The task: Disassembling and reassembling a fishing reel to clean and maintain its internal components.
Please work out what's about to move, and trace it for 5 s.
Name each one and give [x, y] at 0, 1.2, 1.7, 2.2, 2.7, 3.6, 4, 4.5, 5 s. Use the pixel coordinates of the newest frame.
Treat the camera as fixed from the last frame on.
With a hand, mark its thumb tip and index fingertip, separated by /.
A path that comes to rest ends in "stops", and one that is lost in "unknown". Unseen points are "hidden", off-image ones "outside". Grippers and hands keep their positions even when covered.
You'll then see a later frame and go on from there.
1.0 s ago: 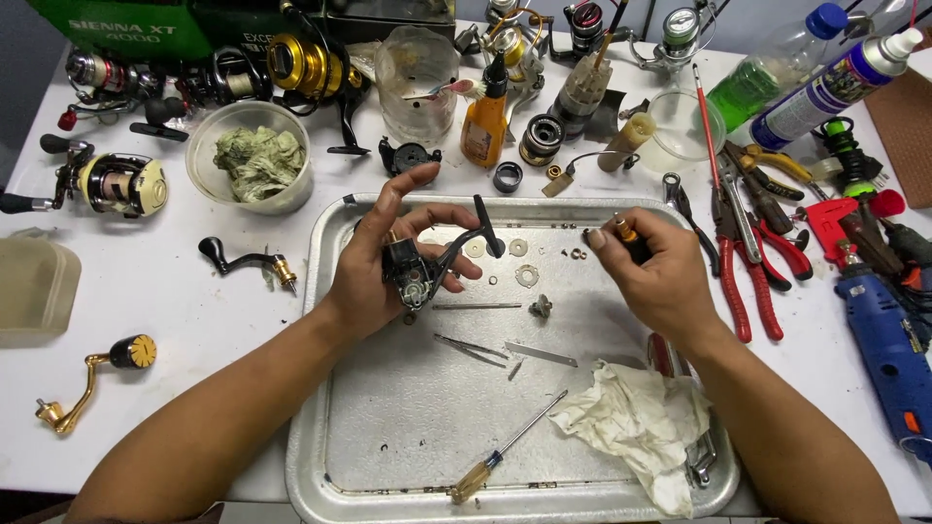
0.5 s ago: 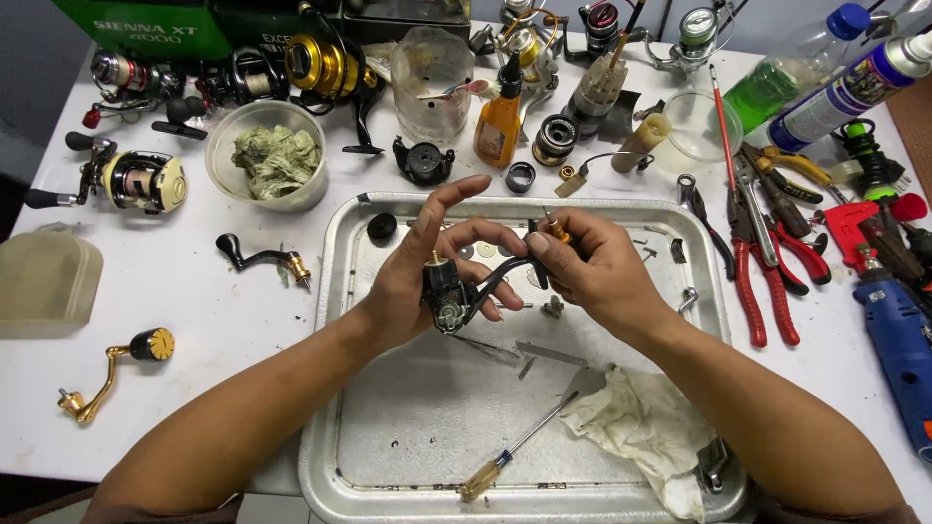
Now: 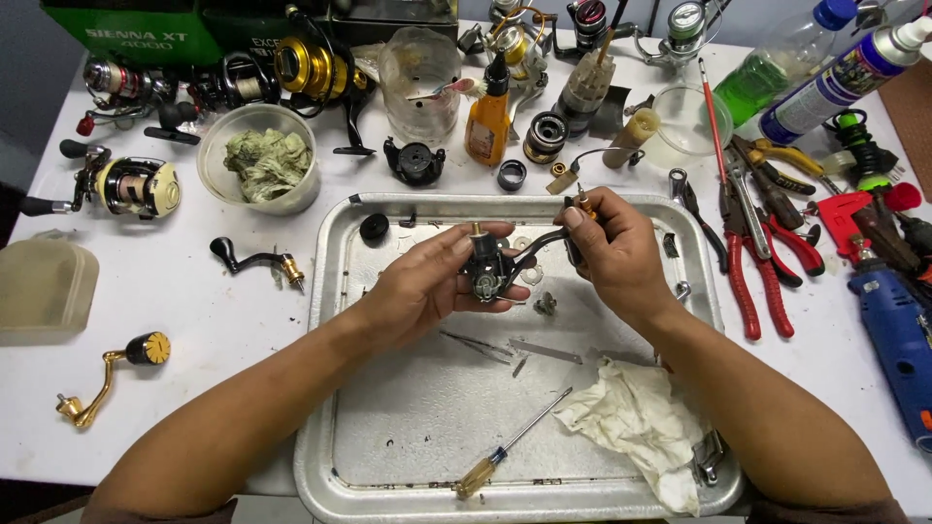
black spinning reel body: [489, 266] [473, 257] [457, 241] [450, 239] [458, 244] [455, 246] [452, 244] [445, 244] [466, 256]
black screwdriver with orange collar: [585, 211] [593, 210] [567, 237] [567, 294] [575, 325] [557, 321] stops
stained white cloth: [638, 424] [638, 424] [638, 424] [638, 424] [638, 424] [637, 456] [608, 439] stops
metal tweezers: [478, 346] [478, 346] [478, 346] [478, 346] [478, 346] [478, 346] [478, 346] [464, 344] [521, 290]
left hand: [466, 242]/[509, 229] [451, 228]/[496, 226] [427, 210]/[474, 204] [419, 206]/[468, 201] [427, 215]/[475, 206] [423, 212]/[477, 208] [420, 212]/[475, 204] [408, 211]/[467, 200] [440, 226]/[484, 217]
right hand: [572, 211]/[560, 221] [575, 206]/[574, 196] [549, 226]/[544, 228] [588, 307]/[593, 294] [587, 373]/[595, 337] [600, 418]/[615, 415] [517, 381]/[530, 354] [470, 356]/[483, 343] [535, 288]/[541, 281]

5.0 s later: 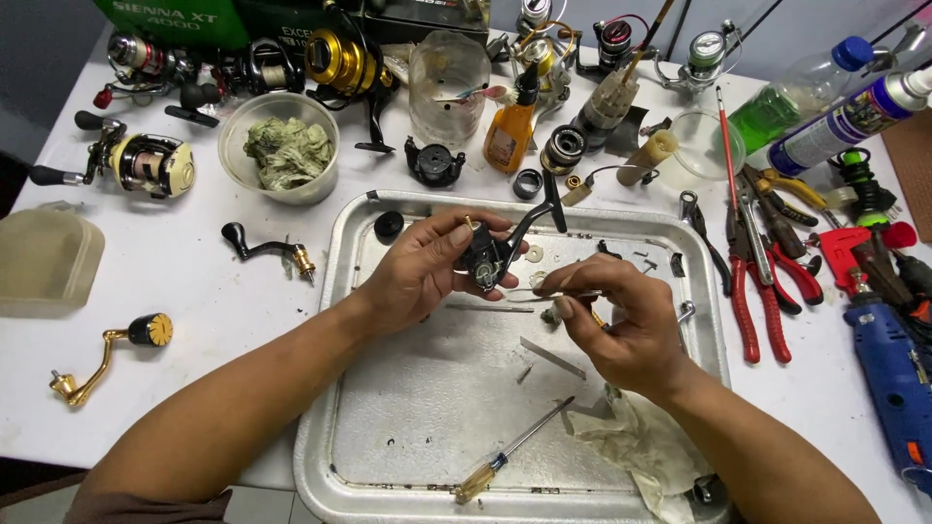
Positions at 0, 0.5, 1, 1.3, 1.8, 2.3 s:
black spinning reel body: [488, 259] [497, 271] [501, 278] [501, 277] [498, 273] [497, 270]
metal tweezers: [546, 297] [539, 307] [539, 316] [544, 307] [565, 266] [562, 288]
left hand: [466, 227]/[507, 222] [483, 240]/[517, 241] [489, 248]/[521, 247] [489, 246]/[523, 246] [486, 240]/[520, 242] [480, 233]/[518, 235]
right hand: [557, 296]/[563, 290] [540, 313]/[543, 311] [533, 321]/[536, 320] [546, 313]/[549, 308] [589, 264]/[592, 255] [572, 289]/[577, 281]

